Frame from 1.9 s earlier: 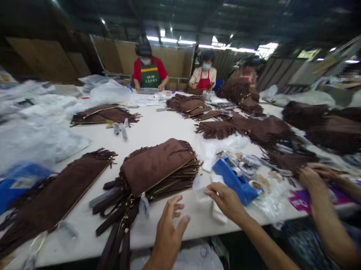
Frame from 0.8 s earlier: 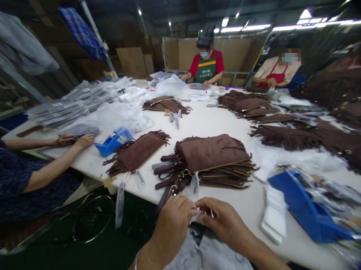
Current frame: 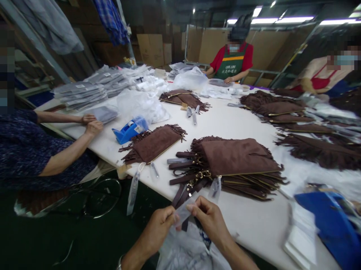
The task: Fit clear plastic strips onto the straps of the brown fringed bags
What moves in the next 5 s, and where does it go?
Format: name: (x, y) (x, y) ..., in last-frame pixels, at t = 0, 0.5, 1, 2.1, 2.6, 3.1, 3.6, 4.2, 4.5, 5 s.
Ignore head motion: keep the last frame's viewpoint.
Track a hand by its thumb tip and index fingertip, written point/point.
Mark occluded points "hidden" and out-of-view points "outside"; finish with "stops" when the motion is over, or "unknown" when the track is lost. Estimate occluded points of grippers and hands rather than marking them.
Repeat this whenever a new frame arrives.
clear plastic strip: (184, 213) (169, 213) (162, 207) (156, 205) (158, 204) (160, 204) (168, 206) (175, 203) (189, 195) (196, 191)
left hand: (181, 216)/(180, 227) (167, 217)/(167, 227) (162, 203)/(160, 210) (156, 203)/(155, 209) (158, 203)/(157, 208) (161, 202)/(159, 208) (171, 201)/(173, 203) (175, 199)/(177, 205) (193, 190)/(193, 193) (202, 183)/(200, 186)
right hand: (191, 205)/(197, 214) (180, 200)/(184, 209) (179, 182)/(175, 177) (174, 187)/(171, 183) (174, 189)/(173, 188) (177, 191)/(176, 191) (177, 201)/(175, 196) (198, 182)/(198, 184) (201, 183)/(201, 184) (203, 176)/(206, 179)

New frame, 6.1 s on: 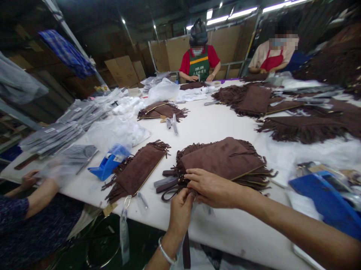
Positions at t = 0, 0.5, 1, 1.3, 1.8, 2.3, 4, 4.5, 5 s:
clear plastic strip: (190, 204) (186, 211) (185, 217) (186, 228) (185, 229) (187, 229) hidden hidden (196, 214)
left hand: (192, 192)/(196, 197) (192, 188)/(194, 193) (194, 188)/(194, 195) (193, 189)/(195, 195) (189, 206)/(189, 209) (190, 206)/(189, 209) unknown
right hand: (196, 199)/(189, 191) (199, 196)/(185, 183) (204, 218)/(198, 209) (192, 207)/(190, 205) (193, 209)/(197, 210) (195, 214)/(191, 213) outside outside outside

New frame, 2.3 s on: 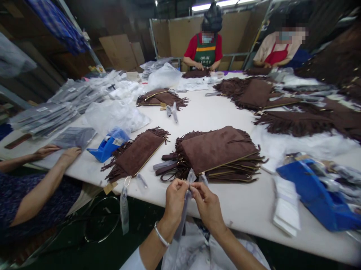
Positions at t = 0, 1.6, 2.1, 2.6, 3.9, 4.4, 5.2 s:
clear plastic strip: (186, 201) hidden hidden (195, 189) (184, 201) (186, 203) (190, 194)
right hand: (193, 189)/(190, 188) outside outside outside (195, 187)/(187, 185) (194, 186)/(193, 179) (191, 188)/(192, 187)

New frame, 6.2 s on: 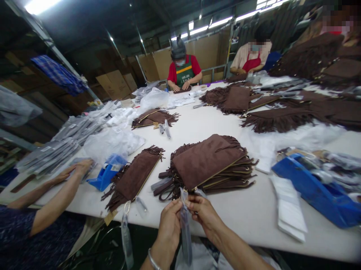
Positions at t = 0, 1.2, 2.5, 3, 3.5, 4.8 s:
brown fringed bag: (206, 160) (206, 160) (206, 160) (206, 160) (206, 160) (211, 171)
clear plastic strip: (185, 221) (185, 223) (179, 225) (179, 226) (177, 233) hidden
left hand: (185, 202)/(183, 200) (189, 200)/(190, 202) (185, 199)/(185, 206) (186, 198)/(184, 207) (183, 199)/(189, 205) (252, 179)/(251, 178)
right hand: (184, 202)/(186, 200) (189, 206)/(189, 201) (187, 196)/(189, 195) (186, 197)/(186, 197) (198, 207)/(195, 204) (232, 176)/(222, 170)

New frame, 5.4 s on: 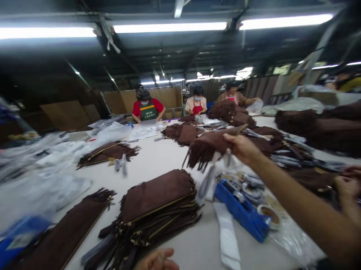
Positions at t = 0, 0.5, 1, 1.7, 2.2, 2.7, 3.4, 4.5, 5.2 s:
clear plastic strip: hidden hidden hidden hidden hidden hidden (230, 244) outside outside
stack of brown fringed bags: (157, 206) (157, 206) (138, 225) (144, 218) (153, 211) stops
right hand: (226, 135)/(220, 137) (198, 180)/(195, 172) (160, 205)/(155, 202) (161, 223)/(153, 217) (199, 232)/(199, 230) (236, 253)/(233, 252) (238, 245)/(242, 257) outside outside

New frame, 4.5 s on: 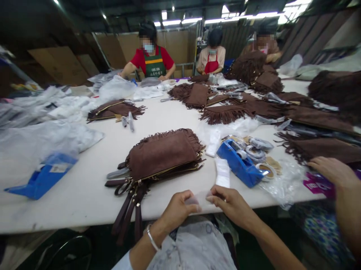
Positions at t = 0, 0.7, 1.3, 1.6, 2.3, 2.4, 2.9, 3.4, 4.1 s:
clear plastic strip: (201, 200) (147, 213) (129, 216) (129, 216) (121, 219) (121, 219) (124, 219) (124, 216) (131, 208)
left hand: (202, 209)/(199, 206) (144, 216)/(145, 221) (130, 216)/(129, 217) (125, 217)/(128, 221) (118, 220)/(121, 223) (118, 220)/(122, 223) (122, 218)/(125, 221) (124, 214)/(127, 216) (131, 201)/(136, 200)
right hand: (209, 198)/(212, 203) (151, 201)/(160, 207) (134, 201)/(141, 207) (139, 192)/(144, 185) (132, 192)/(135, 192) (132, 192)/(135, 192) (126, 191)/(131, 192) (126, 190)/(132, 192) (132, 190)/(138, 193)

